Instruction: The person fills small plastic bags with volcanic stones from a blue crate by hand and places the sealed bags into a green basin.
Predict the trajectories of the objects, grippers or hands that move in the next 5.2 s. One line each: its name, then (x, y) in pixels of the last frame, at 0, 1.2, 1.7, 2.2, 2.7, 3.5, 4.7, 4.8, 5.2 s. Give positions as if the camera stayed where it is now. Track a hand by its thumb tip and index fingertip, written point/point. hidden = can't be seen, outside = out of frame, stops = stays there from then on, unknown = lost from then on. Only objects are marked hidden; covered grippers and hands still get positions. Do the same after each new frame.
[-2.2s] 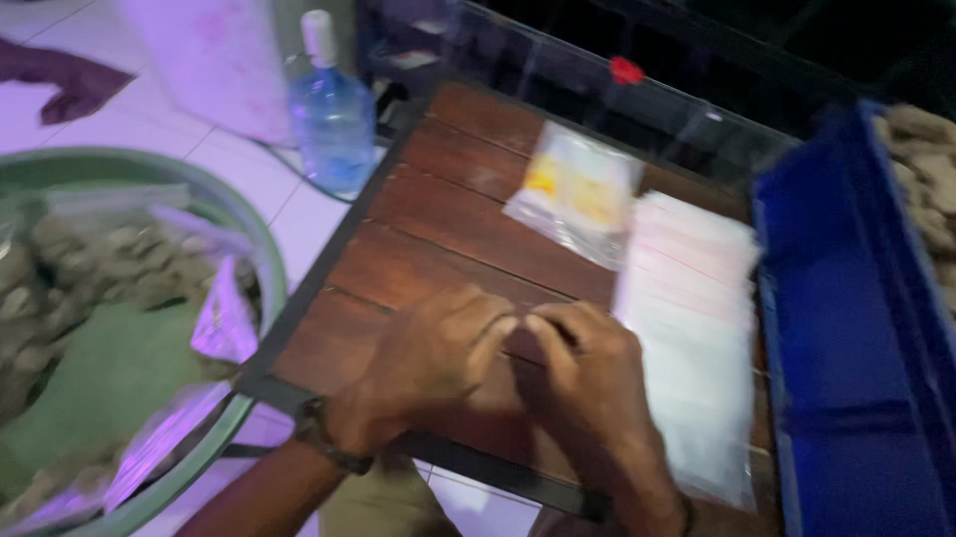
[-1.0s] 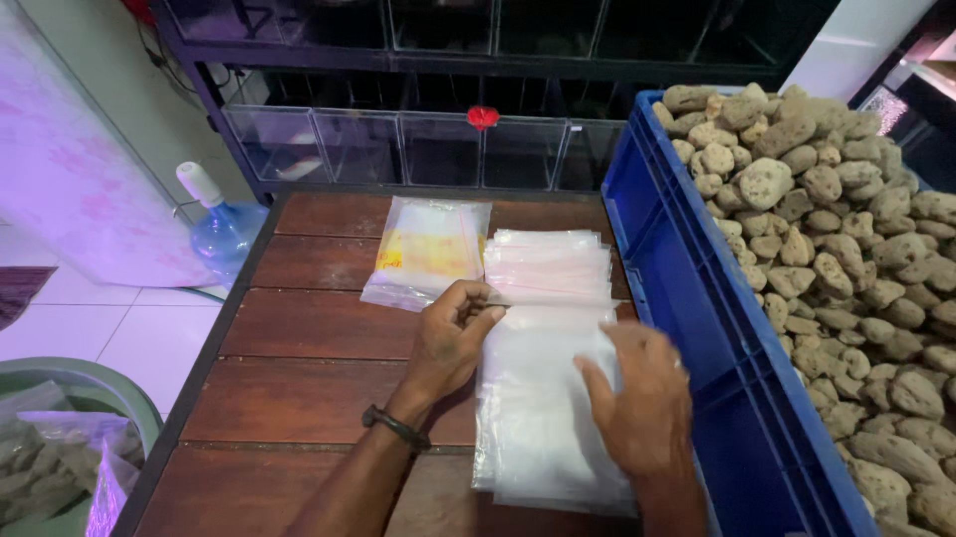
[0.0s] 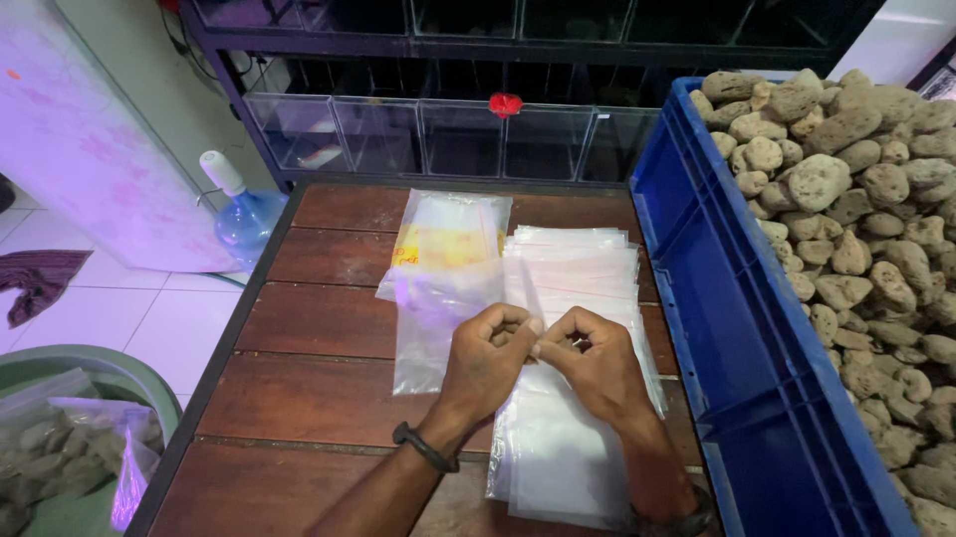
clear zip plastic bag: (460, 325) (473, 295) (472, 291) (465, 296) (479, 309) (527, 330) (742, 402) (754, 389) (800, 320)
left hand: (538, 326)/(535, 328) (526, 318)/(538, 327) (528, 320)/(541, 323) (533, 315)/(534, 319) (533, 323)/(533, 330) (500, 323)/(491, 300) (693, 403)/(725, 363) (725, 397)/(702, 366) (752, 303)/(709, 283)
right hand: (532, 345)/(543, 345) (540, 338)/(544, 338) (539, 339)/(542, 339) (533, 344)/(539, 318) (551, 323)/(547, 323) (597, 304)/(593, 304) (800, 342)/(767, 336) (828, 343)/(800, 342) (846, 225)/(866, 130)

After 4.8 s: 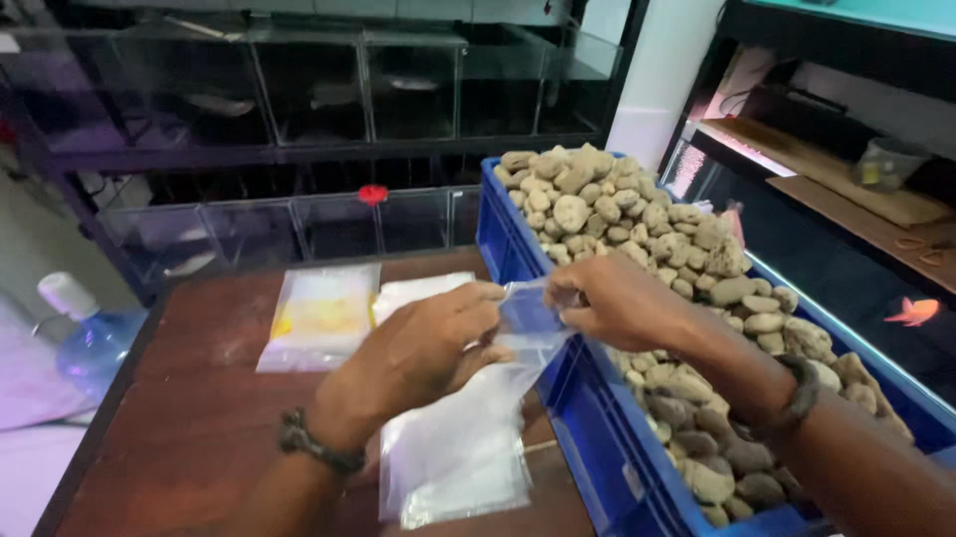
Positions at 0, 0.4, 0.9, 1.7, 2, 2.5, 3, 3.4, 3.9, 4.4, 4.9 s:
clear zip plastic bag: (508, 340) (519, 304) (536, 306) (535, 323) (530, 325) (536, 335) (535, 351) (530, 354) (513, 325) (532, 338) (534, 343)
handful of volcanic stones: hidden hidden hidden (591, 260) (620, 286) (574, 259) (545, 257) (531, 341) (509, 342) hidden hidden
left hand: (506, 357)/(485, 338) (519, 295)/(491, 288) (534, 300)/(501, 295) (534, 317)/(503, 305) (534, 319)/(510, 305) (546, 315)/(529, 300) (542, 318)/(521, 310) (530, 326)/(512, 314) (513, 320)/(512, 302) (526, 336)/(503, 326) (525, 342)/(508, 328)
right hand: (574, 312)/(561, 317) (587, 241)/(582, 182) (554, 249)/(573, 208) (566, 310)/(582, 289) (597, 307)/(599, 295) (546, 267)/(531, 277) (520, 257)/(522, 267) (532, 279)/(531, 292) (538, 342)/(554, 335) (609, 290)/(622, 254) (601, 290)/(619, 280)

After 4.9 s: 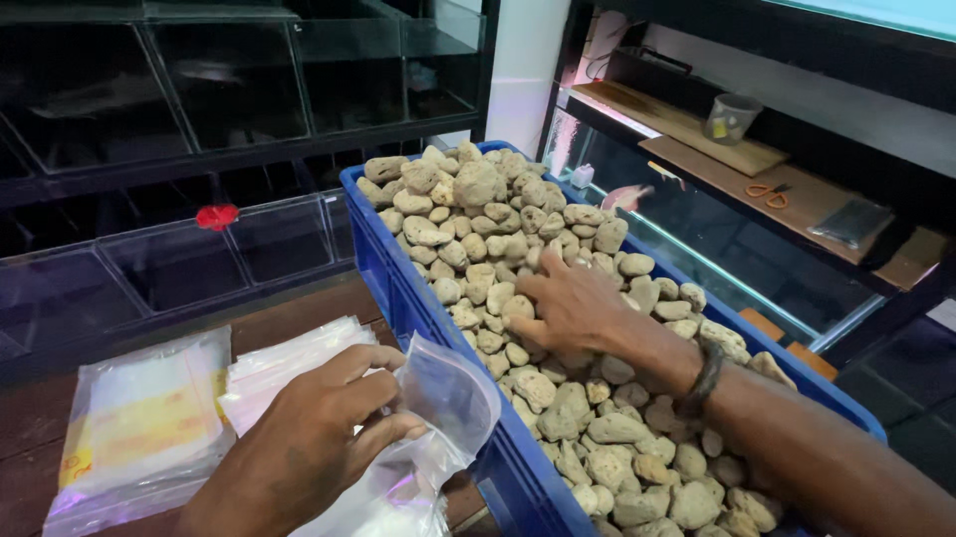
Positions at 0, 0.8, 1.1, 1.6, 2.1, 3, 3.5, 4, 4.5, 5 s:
clear zip plastic bag: (433, 430) (423, 423) (420, 427) (413, 426) (408, 418) (423, 409) (422, 416) (418, 414) (414, 415) (411, 427)
handful of volcanic stones: (520, 310) (511, 285) (434, 341) (422, 383) (410, 436) hidden hidden hidden hidden hidden
handful of volcanic stones: hidden hidden hidden hidden hidden (525, 397) (526, 393) (526, 389) (516, 329) (417, 331)
left hand: (422, 432)/(396, 418) (406, 413)/(399, 409) (402, 405)/(386, 411) (395, 400)/(378, 408) (388, 404)/(387, 402) (399, 415)/(402, 398) (401, 418)/(404, 409) (392, 416)/(393, 410) (395, 417)/(377, 422) (392, 410)/(361, 423)
right hand: (505, 318)/(522, 296) (497, 301)/(495, 284) (421, 374)/(414, 362) (375, 312)/(374, 337) (514, 374)/(486, 339) (509, 435)/(484, 394) (506, 417)/(498, 386) (512, 417)/(513, 386) (505, 353)/(505, 351) (367, 342)/(400, 354)

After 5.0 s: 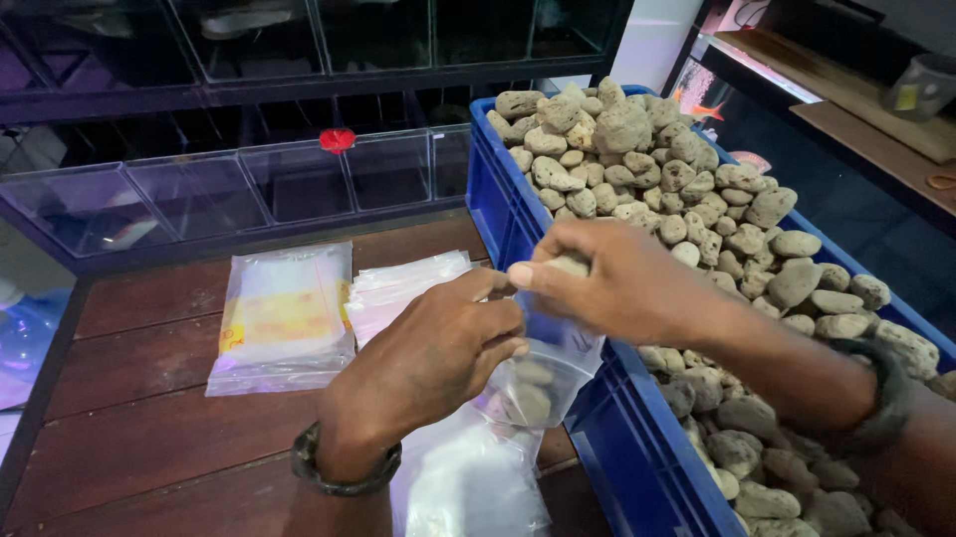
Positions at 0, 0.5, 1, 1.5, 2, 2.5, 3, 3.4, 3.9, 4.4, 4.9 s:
handful of volcanic stones: (565, 272) (529, 385) hidden hidden hidden hidden hidden hidden hidden hidden hidden
handful of volcanic stones: hidden hidden (652, 337) (654, 337) (664, 336) (595, 211) (561, 269) (536, 342) (539, 341) (536, 340) hidden
small volcanic stone: hidden hidden hidden hidden hidden hidden hidden hidden hidden (642, 346) (555, 285)
right hand: (515, 274)/(540, 292) (632, 353)/(638, 282) (621, 348)/(636, 314) (630, 360)/(643, 329) (651, 356)/(655, 335) (555, 216)/(545, 221) (532, 296)/(521, 285) (618, 280)/(615, 296) (623, 390)/(615, 357) (639, 364)/(619, 357) (577, 301)/(545, 253)

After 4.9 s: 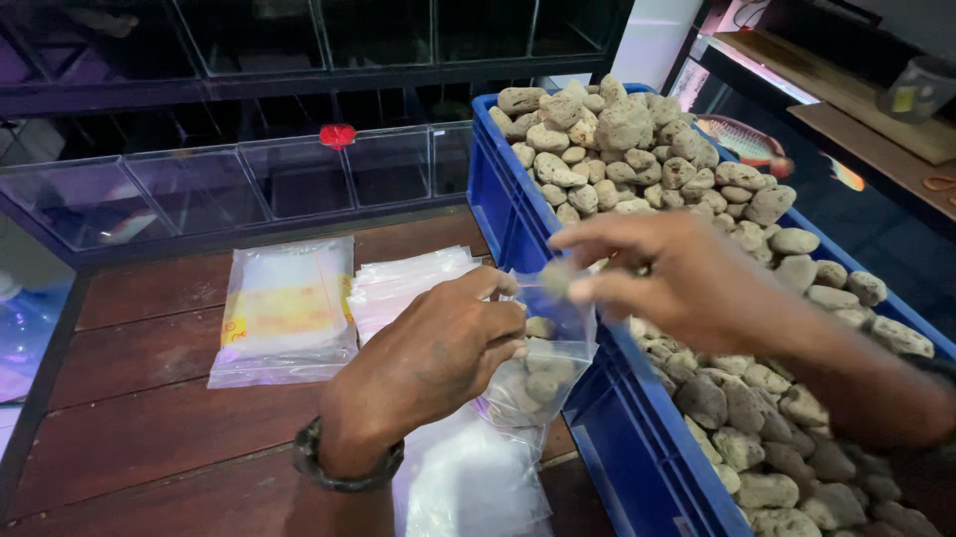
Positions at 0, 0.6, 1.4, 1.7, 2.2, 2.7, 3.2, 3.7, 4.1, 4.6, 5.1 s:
clear zip plastic bag: (538, 358) (526, 357) (510, 346) (519, 354) (537, 361) (536, 357) (527, 364) (524, 360) (483, 330) (451, 430) (426, 452)
small volcanic stone: (559, 277) (535, 338) hidden hidden hidden hidden hidden hidden hidden hidden hidden
small volcanic stone: hidden hidden hidden hidden hidden (629, 305) (536, 331) hidden hidden hidden hidden
left hand: (521, 347)/(504, 354) (475, 298)/(530, 285) (458, 299)/(440, 297) (462, 316)/(463, 310) (494, 335)/(502, 345) (495, 336)/(504, 350) (492, 347)/(505, 346) (476, 358)/(472, 311) (418, 270)/(405, 272) (375, 365)/(364, 369) (360, 403)/(355, 406)
right hand: (581, 293)/(550, 246) (570, 378)/(584, 379) (603, 322)/(600, 319) (591, 318)/(584, 309) (629, 306)/(622, 295) (637, 332)/(629, 313) (548, 312)/(507, 295) (599, 342)/(601, 338) (581, 273)/(577, 275) (529, 344)/(519, 329) (512, 368)/(505, 351)

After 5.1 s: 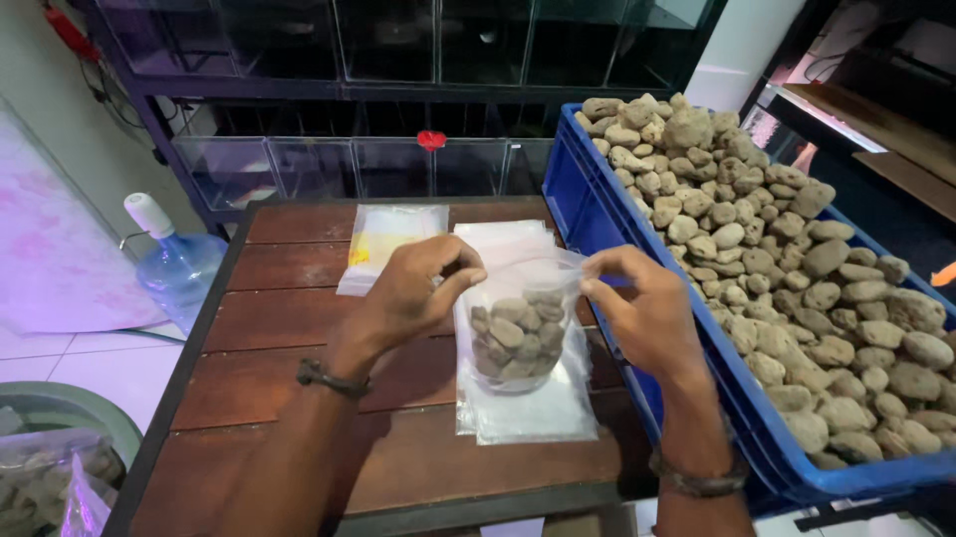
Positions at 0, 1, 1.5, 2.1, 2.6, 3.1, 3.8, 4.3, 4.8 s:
left hand: (484, 270)/(480, 273) (506, 289)/(501, 284) (508, 286)/(505, 280) (507, 283)/(507, 276) (506, 278)/(506, 279) (512, 277)/(508, 282) (517, 286)/(514, 289) (484, 286)/(479, 299) (491, 289)/(493, 294)
right hand: (589, 277)/(585, 263) (555, 289)/(562, 259) (556, 282)/(555, 280) (540, 286)/(548, 286) (541, 284)/(551, 286) (532, 283)/(537, 286) (531, 286)/(535, 291) (529, 285)/(532, 274) (504, 283)/(505, 287)

